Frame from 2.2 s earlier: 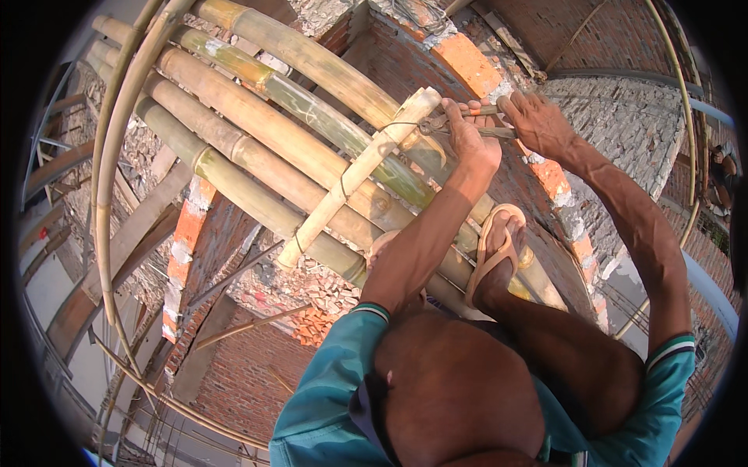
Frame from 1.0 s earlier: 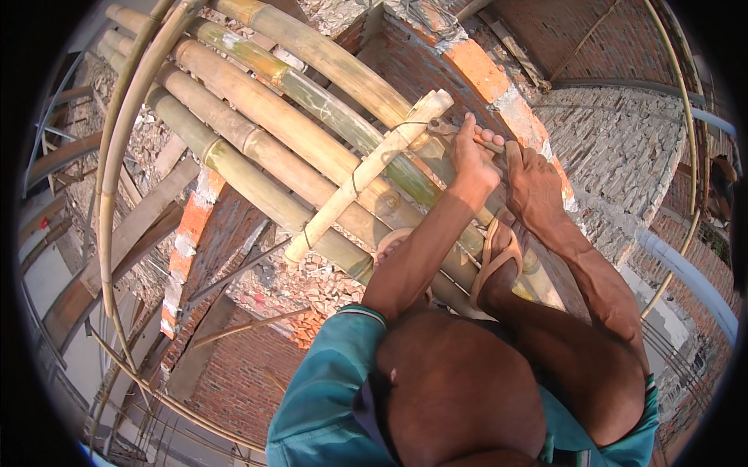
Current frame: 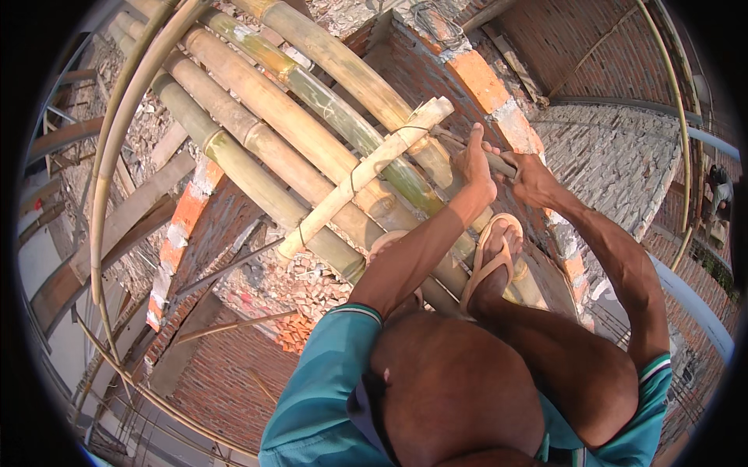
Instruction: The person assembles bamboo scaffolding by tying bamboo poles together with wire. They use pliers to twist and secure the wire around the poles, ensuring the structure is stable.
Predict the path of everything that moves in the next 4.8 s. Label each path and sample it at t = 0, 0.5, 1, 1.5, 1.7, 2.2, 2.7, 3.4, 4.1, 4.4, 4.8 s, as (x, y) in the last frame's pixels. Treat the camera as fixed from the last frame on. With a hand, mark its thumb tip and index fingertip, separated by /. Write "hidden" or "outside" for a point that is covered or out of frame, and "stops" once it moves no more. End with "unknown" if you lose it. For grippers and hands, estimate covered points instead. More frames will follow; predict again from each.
metal pincer pliers: (482, 154) (485, 152) (483, 150) (481, 132) (480, 134) (484, 145) (483, 151) (481, 161) (482, 163) (484, 153) (483, 153)
left hand: (474, 124)/(479, 140) (466, 117)/(476, 144) (473, 119)/(476, 135) (471, 112)/(475, 122) (471, 113)/(474, 124) (472, 117)/(480, 131) (481, 128)/(486, 135) (482, 142)/(480, 138) (458, 124)/(472, 141) (462, 122)/(477, 134) (463, 133)/(477, 142)
right hand: (505, 179)/(498, 164) (501, 176)/(506, 178) (514, 177)/(517, 156) (517, 139)/(514, 126) (517, 139)/(511, 121) (514, 163)/(511, 147) (515, 172)/(518, 161) (510, 191)/(508, 167) (502, 204)/(506, 190) (509, 181)/(517, 170) (515, 183)/(514, 169)

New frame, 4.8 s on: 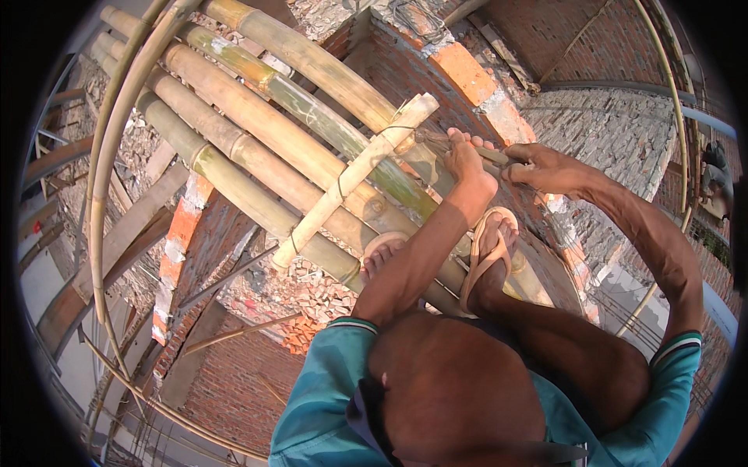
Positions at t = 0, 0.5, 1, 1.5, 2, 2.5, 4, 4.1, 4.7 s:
metal pincer pliers: (472, 148) (465, 159) (461, 169) (455, 167) (450, 163) (442, 169) (455, 156) (469, 162) (482, 156)
left hand: (451, 129)/(466, 136) (443, 129)/(455, 138) (436, 127)/(444, 138) (436, 126)/(444, 131) (415, 111)/(423, 121) (412, 108)/(428, 120) (424, 127)/(437, 131) (429, 130)/(440, 133) (443, 131)/(449, 131)
right hand: (506, 177)/(505, 162) (483, 201)/(492, 211) (468, 199)/(470, 211) (455, 183)/(463, 161) (465, 187)/(478, 164) (449, 191)/(453, 205) (456, 171)/(452, 182) (463, 175)/(457, 182) (502, 205)/(470, 183)

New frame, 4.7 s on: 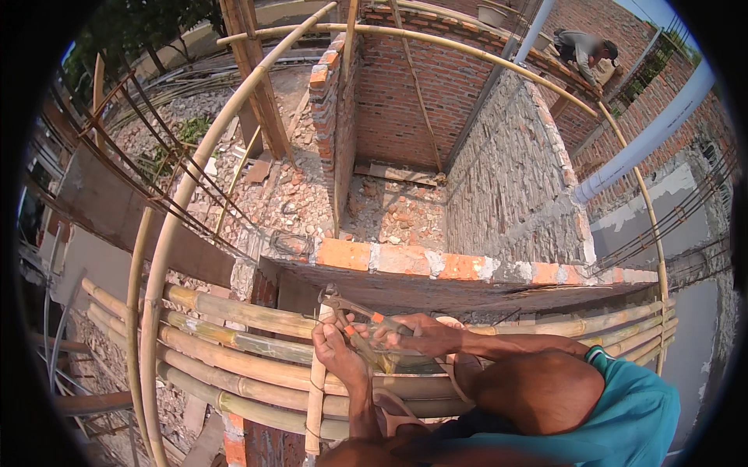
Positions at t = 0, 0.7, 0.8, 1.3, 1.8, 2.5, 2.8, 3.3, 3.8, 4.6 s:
metal pincer pliers: (360, 320) (365, 312) (360, 312) (344, 359) (333, 358) (396, 270) (391, 259) (447, 230) (435, 233) (423, 251)
long thin piece of tie wire: (351, 341) (275, 396) (280, 401) (298, 373) hidden hidden hidden (416, 189) (349, 195) (272, 206)
left hand: (326, 326)/(335, 320) (233, 394)/(229, 374) (235, 392)/(231, 371) (265, 370)/(274, 351) (209, 358)/(189, 350) (217, 301)/(214, 292) (265, 243)/(254, 216) (409, 143)/(402, 140) (394, 154)/(387, 178) (242, 119)/(256, 115)
right hand: (389, 339)/(374, 337) (372, 295)/(339, 294) (359, 299)/(337, 302) (338, 372)/(328, 366) (340, 346)/(339, 343) (406, 312)/(390, 302) (382, 261)/(373, 275) (438, 236)/(431, 250) (426, 233)/(418, 247) (418, 255)/(410, 253)

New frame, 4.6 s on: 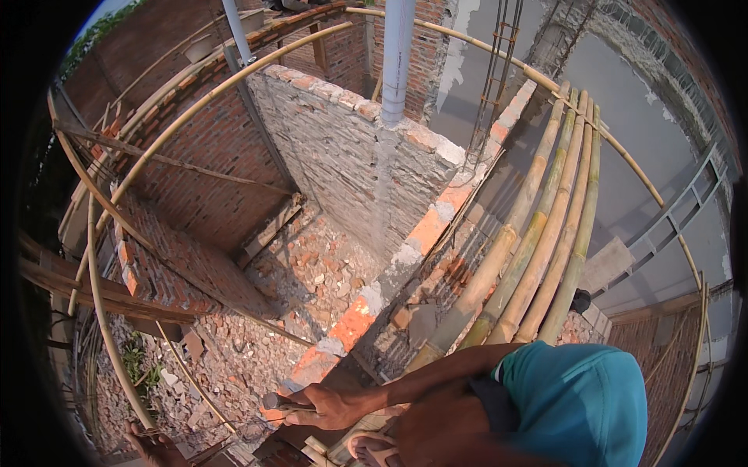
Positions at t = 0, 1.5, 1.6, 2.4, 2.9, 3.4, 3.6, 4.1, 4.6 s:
metal pincer pliers: (294, 405) (313, 390) (321, 400) (355, 462) (337, 455) (330, 424) (321, 433) (337, 419) (353, 409)
long thin piece of tie wire: (210, 448) (231, 436) (233, 440) outside outside (257, 459) (258, 464) (268, 451) outside
left hand: (137, 434)/(136, 420) (134, 459)/(132, 452) (127, 451)/(128, 446) (130, 452)/(139, 454) (124, 462)/(128, 458) (155, 451)/(157, 440) (148, 458)/(146, 446) (163, 454)/(162, 448) unknown
right hand: (292, 419)/(290, 413) (294, 397)/(301, 411) (305, 420)/(319, 419) (341, 463)/(343, 459) (324, 456)/(331, 460) (328, 437)/(340, 431) (318, 451)/(320, 451) (325, 442)/(334, 436) (336, 419)/(342, 420)

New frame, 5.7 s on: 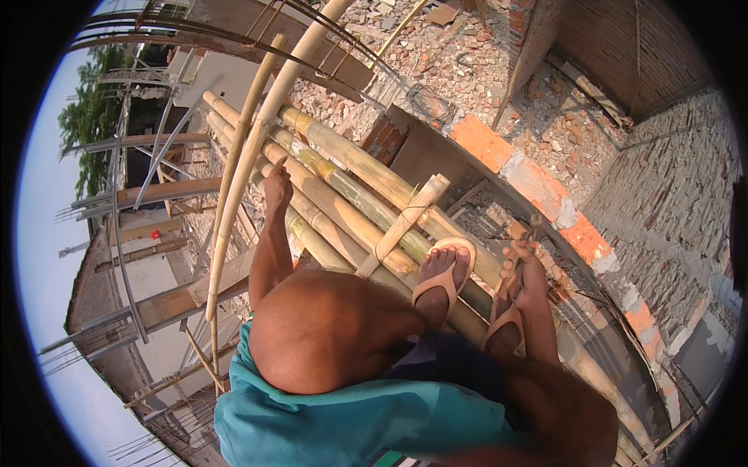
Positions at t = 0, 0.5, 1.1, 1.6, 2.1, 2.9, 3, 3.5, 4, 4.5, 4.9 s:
metal pincer pliers: (521, 255) (520, 240) (326, 161) (312, 180) (312, 180) (312, 180) (312, 180) (312, 180) (312, 180) hidden hidden
small coiled bundle of wire: (429, 104) (429, 104) (429, 104) (429, 104) (430, 114) (267, 160) (276, 167) (274, 139) (285, 136) (294, 140) hidden
left hand: (284, 171)/(285, 156) (344, 155)/(331, 139) (335, 166)/(322, 160) (366, 152)/(356, 127) (418, 124)/(423, 109) (271, 168)/(270, 170) (281, 177)/(279, 175) (277, 152)/(275, 147) (308, 155)/(292, 146) (303, 165)/(300, 150) (365, 128)/(360, 118)
right hand: (517, 244)/(520, 242) (507, 244)/(516, 238) (487, 289)/(501, 265) (488, 306)/(498, 286) (499, 298)/(499, 290) (508, 292)/(506, 284) (508, 292)/(507, 284) (507, 291)/(506, 283) (507, 293)/(506, 286) (496, 298)/(497, 288) (513, 294)/(520, 284)

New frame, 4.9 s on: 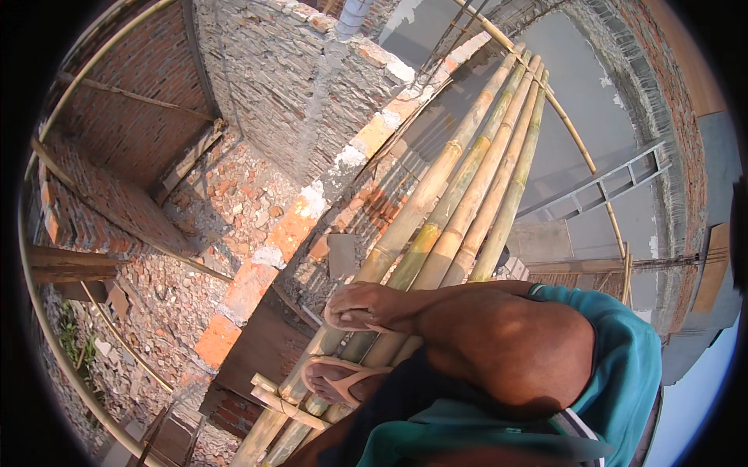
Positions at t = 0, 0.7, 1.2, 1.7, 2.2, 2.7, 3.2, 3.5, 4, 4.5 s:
short bent piece of tie wire: hidden hidden hidden hidden hidden (426, 101) (442, 120) (376, 211) (356, 201) (297, 218)
left hand: (226, 434)/(218, 436) (179, 433)/(167, 430) unknown
right hand: (347, 319)/(335, 313) (452, 258)/(471, 240) (445, 164)/(448, 151) (416, 100)/(419, 105) (427, 89)/(430, 84) (430, 90)/(427, 95) (445, 121)/(440, 123) (393, 201)/(386, 216) (378, 196)/(377, 218) (350, 182)/(343, 195)

